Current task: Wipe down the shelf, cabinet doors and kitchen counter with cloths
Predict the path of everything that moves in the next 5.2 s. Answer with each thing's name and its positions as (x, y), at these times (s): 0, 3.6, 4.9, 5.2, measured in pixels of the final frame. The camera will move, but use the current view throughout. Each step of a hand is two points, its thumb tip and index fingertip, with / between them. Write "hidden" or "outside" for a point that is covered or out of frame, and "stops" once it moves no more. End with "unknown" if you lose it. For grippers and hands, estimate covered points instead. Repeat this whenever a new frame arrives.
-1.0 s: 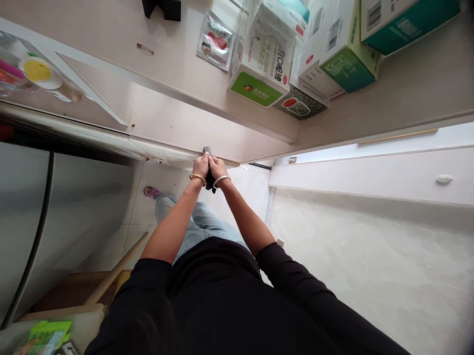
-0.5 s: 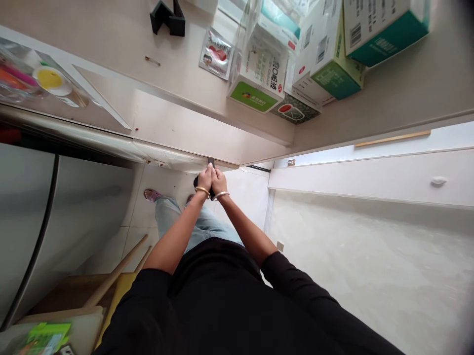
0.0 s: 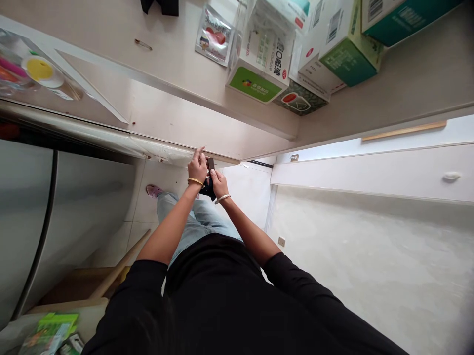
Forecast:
dark blue cloth: (208, 188) (169, 92) (156, 116) (206, 155)
small black lighter-like object: (211, 165) (194, 183) (185, 198) (178, 209)
left hand: (203, 154)/(206, 148) (198, 179)/(200, 176) (189, 192)/(193, 191) (184, 201)/(186, 201)
right hand: (210, 167)/(207, 176) (154, 91)/(168, 102) (142, 133)/(149, 134) (202, 162)/(200, 164)

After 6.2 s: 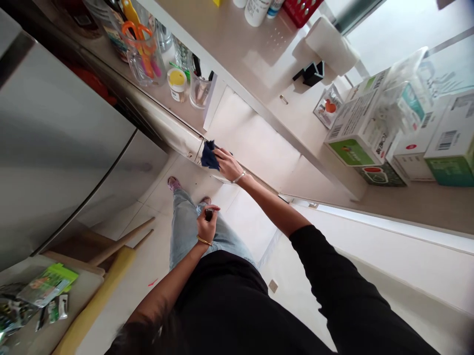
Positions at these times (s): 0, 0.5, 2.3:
dark blue cloth: (210, 155) (147, 110) (219, 172)
small black lighter-like object: (200, 215) (193, 215) (179, 186)
right hand: (217, 161)/(210, 162) (137, 115)/(125, 103) (230, 180)/(220, 173)

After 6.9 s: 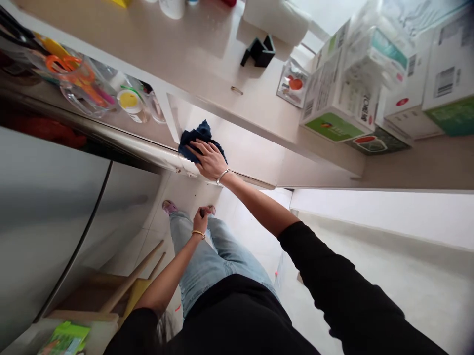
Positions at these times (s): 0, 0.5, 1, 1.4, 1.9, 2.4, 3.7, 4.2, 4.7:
dark blue cloth: (198, 140) (238, 146) (272, 152) (254, 223) (373, 186) (318, 182) (462, 182) (320, 186) (323, 188)
small black lighter-like object: (203, 212) (208, 211) (208, 230) (190, 235) (212, 240) (197, 240) hidden hidden hidden
left hand: (206, 212)/(208, 209) (209, 209)/(209, 207) (209, 222)/(210, 219) (195, 222)/(196, 218) (210, 227)/(209, 222) (198, 228)/(196, 220) unknown

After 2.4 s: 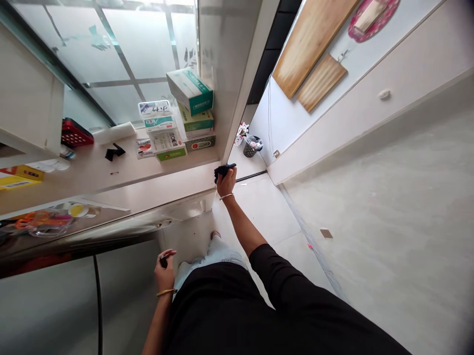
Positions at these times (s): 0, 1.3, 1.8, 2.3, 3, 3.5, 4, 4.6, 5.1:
dark blue cloth: (223, 172) (223, 146) (223, 174) (228, 173) (228, 173) (224, 176) (227, 152) (243, 31) outside
small black lighter-like object: (164, 261) hidden hidden hidden hidden hidden (128, 189) stops
right hand: (219, 169)/(222, 170) (234, 124)/(236, 116) (228, 163)/(231, 154) (230, 162)/(231, 154) (233, 160)/(237, 153) (230, 161)/(235, 152) unknown

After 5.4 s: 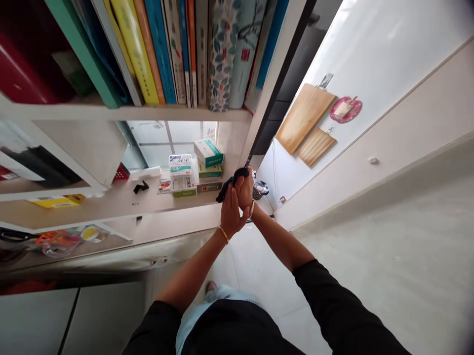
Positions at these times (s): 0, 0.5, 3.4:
dark blue cloth: (233, 181) (219, 227) hidden
left hand: (248, 209)/(233, 189) (231, 244)/(223, 229) unknown
right hand: (239, 176)/(234, 170) (223, 221)/(223, 222) unknown

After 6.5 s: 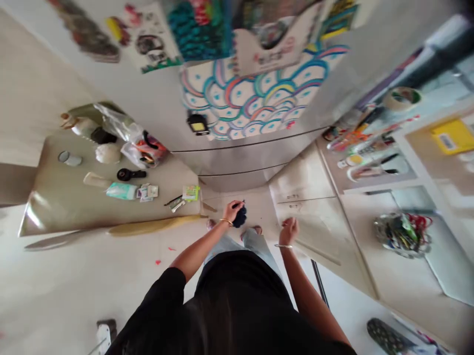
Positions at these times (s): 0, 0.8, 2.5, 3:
dark blue cloth: (239, 216) (158, 220) (150, 204) (154, 209)
bunch of dark and green sachets: (176, 203) (176, 203) hidden (157, 189)
left hand: (245, 204)/(245, 205) (157, 210)/(159, 209) (148, 193)/(145, 194) (154, 198)/(153, 192)
right hand: (278, 208)/(272, 213) (186, 199)/(189, 181) unknown

